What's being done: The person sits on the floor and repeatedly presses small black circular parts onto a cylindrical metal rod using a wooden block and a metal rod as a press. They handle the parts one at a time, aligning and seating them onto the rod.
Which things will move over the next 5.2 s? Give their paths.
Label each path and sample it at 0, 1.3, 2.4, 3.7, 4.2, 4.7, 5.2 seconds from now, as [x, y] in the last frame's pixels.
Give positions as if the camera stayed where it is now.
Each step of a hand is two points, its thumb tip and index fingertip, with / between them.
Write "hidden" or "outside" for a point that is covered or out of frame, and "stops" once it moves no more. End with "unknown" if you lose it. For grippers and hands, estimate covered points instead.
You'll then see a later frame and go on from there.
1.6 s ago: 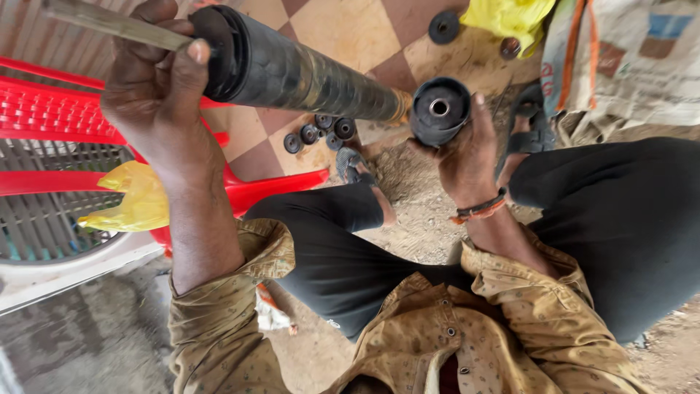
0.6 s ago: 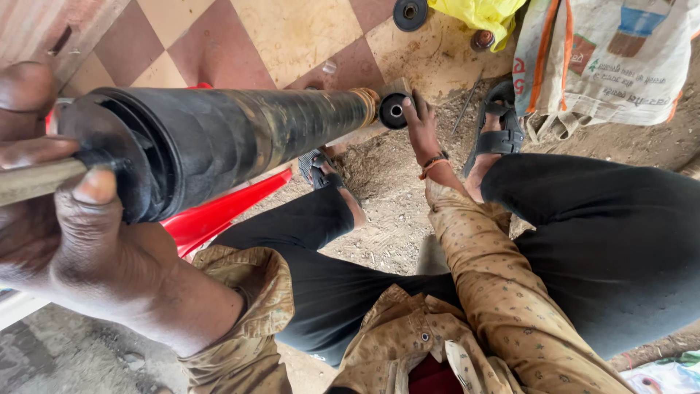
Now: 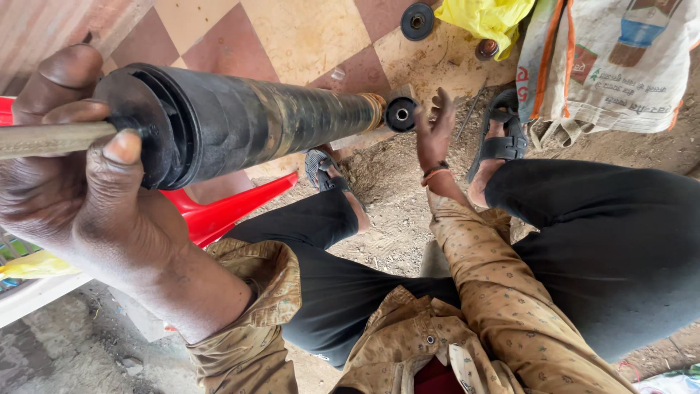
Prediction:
long black cylindrical pump assembly with metal shaft: [268, 123] [280, 112] [292, 115] [284, 119] [284, 126] [269, 123] [279, 119]
flat black impeller disc: [133, 129] [141, 126] [128, 138] [118, 150] [106, 163] [70, 156] [94, 135]
left hand: [141, 132]/[93, 108] [120, 131]/[71, 106] [76, 164]/[43, 129] [75, 171]/[53, 134] [66, 184]/[44, 149] [31, 178]/[10, 152] [66, 155]/[43, 125]
right hand: [415, 100]/[443, 80] [409, 114]/[412, 80] [386, 91]/[394, 107] [391, 92]/[391, 108] [392, 92]/[393, 108] [393, 95]/[389, 114] [393, 92]/[389, 113]

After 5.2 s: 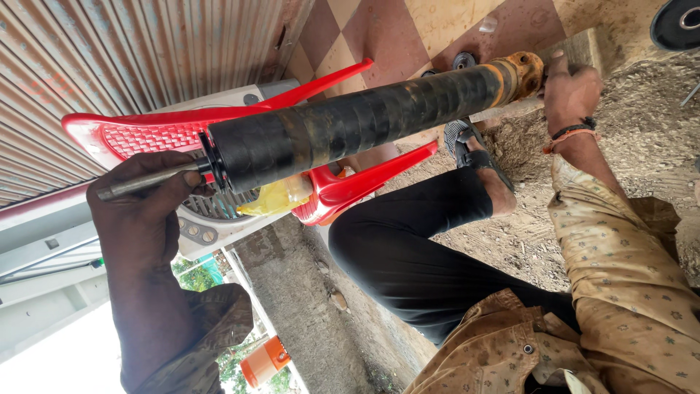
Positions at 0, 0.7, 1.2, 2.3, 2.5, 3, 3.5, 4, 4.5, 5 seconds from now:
long black cylindrical pump assembly with metal shaft: [355, 124] [347, 124] [366, 124] [329, 103] [330, 104] [338, 129] [348, 132] [354, 132] [354, 133] [345, 131]
flat black impeller disc: [211, 162] [195, 167] [228, 169] [180, 128] [183, 131] [226, 163] [231, 175] [231, 182] [216, 187] [205, 181]
left hand: [195, 178]/[185, 160] [182, 184]/[170, 163] [210, 186]/[203, 169] [155, 134]/[151, 122] [161, 139]/[157, 128] [211, 177]/[202, 164] [216, 193]/[205, 177] [212, 200]/[203, 183] [197, 204]/[185, 183] [185, 198]/[176, 178]
right hand: [559, 41]/[554, 71] [555, 41]/[555, 68] [559, 33]/[564, 56] [560, 24]/[544, 42] [562, 26]/[548, 42] [546, 24]/[562, 47] [548, 30]/[563, 54] [552, 32]/[561, 50] [551, 35]/[555, 55] [553, 40]/[555, 56]

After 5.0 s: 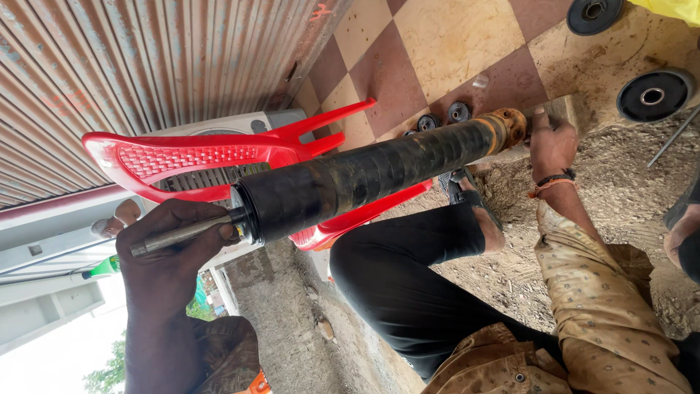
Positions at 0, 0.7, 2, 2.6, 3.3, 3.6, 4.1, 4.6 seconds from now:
left hand: [223, 229]/[217, 210] [219, 228]/[210, 209] [218, 232]/[209, 215] [218, 232]/[211, 216] [218, 233]/[208, 214] [218, 233]/[210, 214] [218, 233]/[210, 215] [212, 239]/[205, 225]

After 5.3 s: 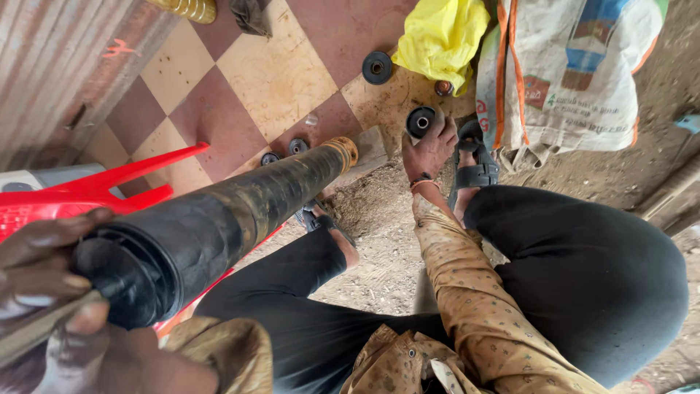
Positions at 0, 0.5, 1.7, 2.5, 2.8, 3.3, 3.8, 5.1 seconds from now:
long black cylindrical pump assembly with metal shaft: [252, 208] [194, 219] [224, 207] [228, 202] [222, 199] [222, 199] [224, 202] [249, 187]
black cup-shaped part with metal bushing: [422, 123] [423, 133] [414, 150] [408, 149] [414, 169] [412, 158] [409, 164] [409, 164]
flat black impeller disc: [118, 279] outside [87, 245] [94, 241] [68, 265] [68, 265] [61, 267] [124, 219]
left hand: [254, 200]/[234, 167] [92, 289]/[68, 254] [216, 209]/[51, 209] [233, 223]/[69, 226] [159, 244]/[71, 238] [86, 295]/[54, 262] [88, 309]/[50, 267] [137, 206]/[108, 194]
right hand: [407, 130]/[438, 106] [405, 141]/[434, 110] [392, 164]/[434, 129] [384, 166]/[425, 130] [391, 184]/[423, 146] [399, 169]/[412, 133] [429, 143]/[448, 143] [224, 245]/[235, 237]

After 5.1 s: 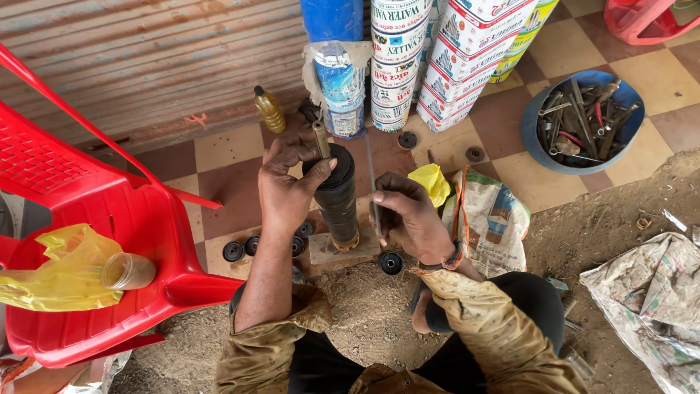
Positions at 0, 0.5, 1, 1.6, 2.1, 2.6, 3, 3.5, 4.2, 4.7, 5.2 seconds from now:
long black cylindrical pump assembly with metal shaft: [339, 202] [332, 197] [330, 190] [342, 194] [370, 189] [357, 196] [345, 203] [345, 202] [354, 198] [365, 197] [331, 200]
flat black impeller disc: [329, 166] [328, 166] [333, 168] [344, 160] [374, 154] [344, 162] [320, 171] [324, 172] [337, 169] [372, 163] [317, 169]
thin metal rod: [373, 186] [354, 191] [346, 189] [322, 184] [333, 173] [336, 167] [329, 171] [333, 172] [373, 157] hidden hidden
left hand: [334, 165]/[324, 154] [329, 169]/[315, 163] [324, 174]/[316, 162] [309, 168]/[301, 153] [329, 168]/[318, 156] [307, 168]/[282, 146] [282, 178]/[256, 161] [283, 179]/[262, 158] [291, 175]/[281, 154] [329, 168]/[319, 155] [302, 171]/[294, 163]
right hand: [379, 194]/[378, 197] [359, 198]/[360, 205] [352, 197]/[351, 205] [354, 197]/[329, 226] [349, 207]/[338, 230] [355, 203]/[342, 224] [347, 212]/[339, 232] [350, 209]/[342, 229] [369, 189]/[362, 198] [380, 238]/[381, 246] [401, 234]/[397, 239]

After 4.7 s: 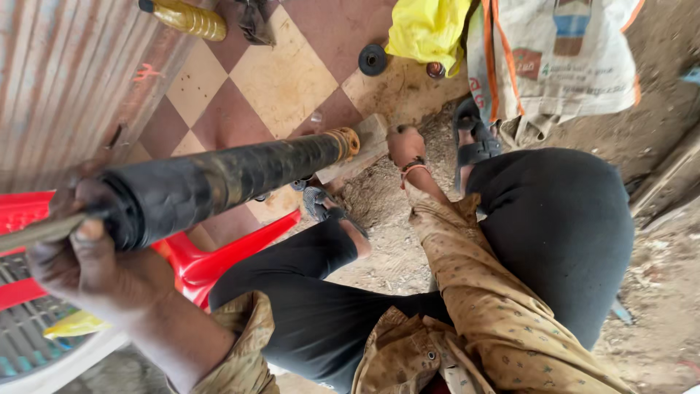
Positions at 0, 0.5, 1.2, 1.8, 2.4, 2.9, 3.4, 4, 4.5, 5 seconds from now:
long black cylindrical pump assembly with metal shaft: [241, 175] [205, 195] [193, 194] [195, 171] [197, 171] [199, 186] [178, 195] [178, 185] [198, 178] [198, 153]
flat black impeller disc: [107, 212] [112, 208] [95, 223] outside [68, 206] [238, 105] [439, 132] [427, 114] [375, 164] [375, 164]
left hand: [93, 225]/[78, 205] [122, 201]/[108, 192] [216, 169]/[91, 145] [228, 163]/[105, 129] [227, 170]/[115, 129] [229, 167]/[110, 154] [218, 193]/[103, 171] [233, 196]/[102, 169] [240, 179]/[116, 142] [230, 140]/[152, 117]
right hand: [387, 124]/[396, 130] [409, 111]/[408, 117] [144, 177]/[120, 147] [46, 190]/outside [147, 93]/[144, 62] [291, 53]/[278, 45] [435, 123]/[444, 113] [422, 102]/[431, 95] [323, 76]/[321, 71] [172, 178]/[136, 108]

